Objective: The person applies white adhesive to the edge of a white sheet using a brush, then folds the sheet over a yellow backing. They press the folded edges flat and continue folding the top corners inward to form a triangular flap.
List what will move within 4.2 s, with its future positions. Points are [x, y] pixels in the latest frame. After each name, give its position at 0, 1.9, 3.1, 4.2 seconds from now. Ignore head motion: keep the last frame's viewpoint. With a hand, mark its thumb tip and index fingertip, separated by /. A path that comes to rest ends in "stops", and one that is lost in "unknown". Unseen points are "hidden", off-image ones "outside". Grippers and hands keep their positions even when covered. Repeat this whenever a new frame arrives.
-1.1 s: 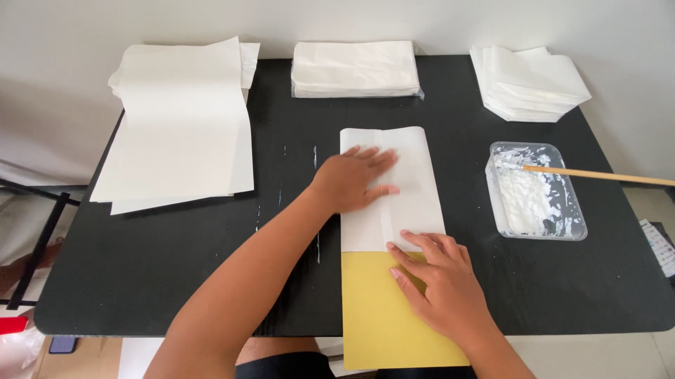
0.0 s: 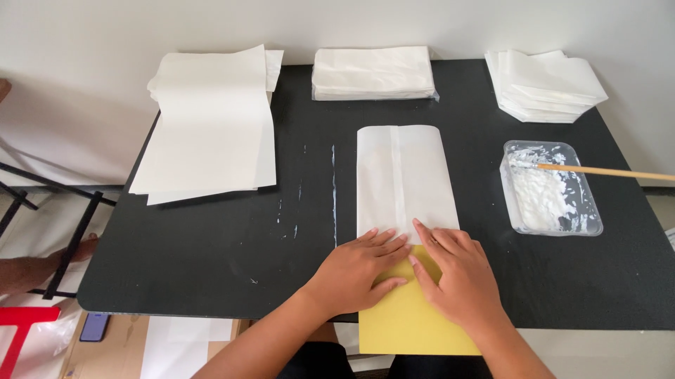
white paper sheet folded around yellow card: [405, 189] [398, 176] [399, 176] [390, 179]
left hand: [403, 280]/[409, 247] [274, 289]/[275, 263] [371, 181]/[361, 145] [360, 158]/[354, 129]

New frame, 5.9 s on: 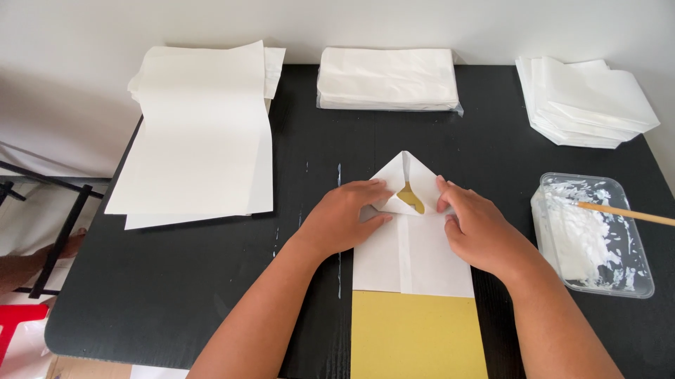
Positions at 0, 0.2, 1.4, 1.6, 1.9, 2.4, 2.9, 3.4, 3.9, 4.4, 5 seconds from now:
left hand: [382, 218]/[390, 196] [400, 213]/[404, 189] [410, 235]/[407, 234] [405, 240]/[409, 236] [405, 236]/[409, 220] [396, 219]/[409, 210] [409, 226]/[416, 222] [411, 239]/[415, 231] [413, 239]/[420, 234] [406, 236]/[400, 187] [410, 236]/[402, 187]
right hand: [452, 223]/[443, 221] [446, 222]/[442, 216] [442, 232]/[439, 212] [440, 232]/[439, 214] [438, 223]/[438, 214] [422, 222]/[433, 215] [423, 223]/[433, 215] [433, 220]/[436, 214] [433, 223]/[437, 212] [427, 225]/[419, 223] [406, 230]/[407, 228]

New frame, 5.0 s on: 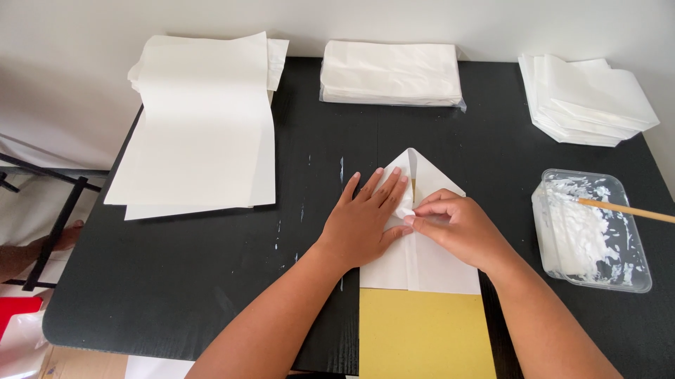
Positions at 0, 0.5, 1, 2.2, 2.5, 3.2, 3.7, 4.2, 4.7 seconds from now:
left hand: [412, 229]/[405, 180] [413, 228]/[412, 185] [424, 242]/[422, 192] [435, 272]/[423, 194] [434, 273]/[422, 193] [435, 277]/[424, 200] [427, 251]/[421, 190] [432, 203]/[422, 158] [446, 211]/[450, 172]
right hand: [409, 223]/[410, 221] [417, 221]/[415, 233] [423, 231]/[427, 219] [430, 254]/[410, 234] [436, 264]/[417, 240] [426, 271]/[412, 243] [430, 274]/[416, 241] [426, 275]/[417, 240] [447, 254]/[436, 228]

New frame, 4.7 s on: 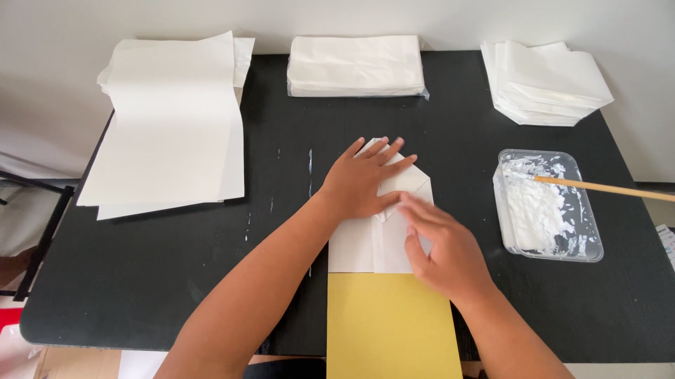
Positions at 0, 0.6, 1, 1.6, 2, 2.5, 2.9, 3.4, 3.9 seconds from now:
left hand: [408, 195]/[412, 158] [396, 187]/[388, 135] [386, 199]/[373, 142] [398, 239]/[387, 191] [400, 260]/[385, 205] [399, 260]/[384, 203] [397, 260]/[384, 202] [379, 238]/[379, 199] [395, 210]/[405, 184]
right hand: [407, 236]/[397, 211] [394, 220]/[411, 191] [385, 228]/[394, 195] [397, 229]/[390, 201] [387, 217]/[379, 187] [354, 153]/[351, 139] [383, 159]/[381, 145] [394, 209]/[392, 183] [378, 254]/[379, 223]

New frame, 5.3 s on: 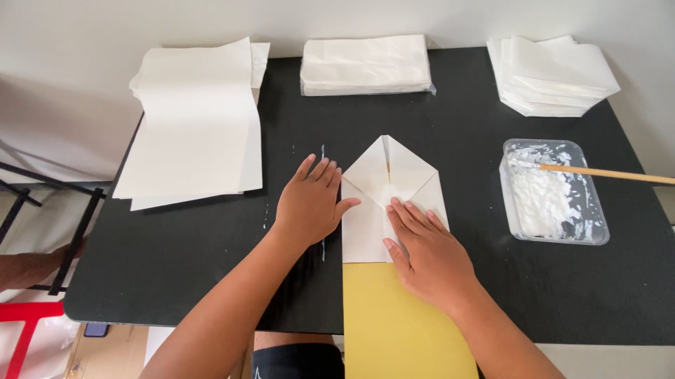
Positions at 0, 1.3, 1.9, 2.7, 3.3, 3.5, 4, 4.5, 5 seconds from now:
white paper sheet folded around yellow card: [394, 205] [388, 213] [380, 211] [386, 210] [392, 215] stops
left hand: [358, 203]/[345, 171] [375, 211]/[390, 183] [363, 181]/[358, 151] [401, 230]/[406, 196] [404, 240]/[405, 211] [403, 240]/[404, 212] [401, 240]/[404, 208] [400, 238]/[404, 207] [371, 224]/[381, 204]
right hand: [387, 246]/[387, 215] [328, 248]/[322, 238] [353, 239]/[335, 219] [410, 172]/[398, 158] [381, 175]/[378, 160] [376, 172]/[378, 158] [383, 154]/[386, 139] [417, 210]/[409, 188] [404, 226]/[403, 191]

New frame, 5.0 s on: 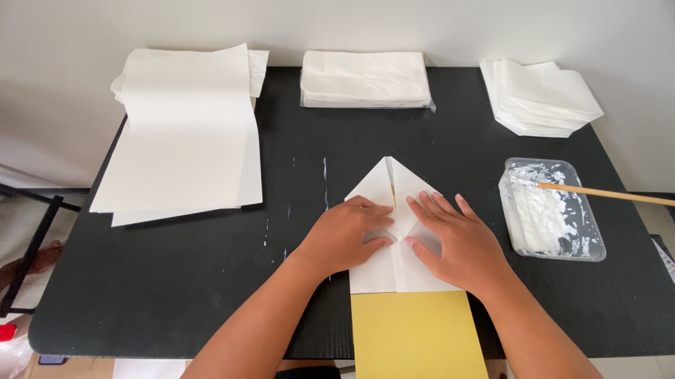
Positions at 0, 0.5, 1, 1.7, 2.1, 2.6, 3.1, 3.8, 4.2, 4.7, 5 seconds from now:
left hand: [383, 242]/[393, 221] [383, 240]/[393, 222] [388, 234]/[394, 223] [394, 233]/[396, 227] [389, 224]/[393, 218] [384, 214]/[385, 211] [384, 211]/[383, 206] [387, 243]/[382, 225] [400, 249]/[387, 218] [400, 246]/[389, 210] [414, 250]/[402, 209]
right hand: [414, 243]/[411, 207] [403, 241]/[402, 236] [400, 240]/[401, 233] [409, 239]/[406, 229] [411, 222]/[407, 218] [411, 214]/[416, 211] [411, 210]/[416, 211] [411, 209]/[412, 197] [396, 219]/[383, 206] [421, 223]/[411, 202] [420, 229]/[410, 214]

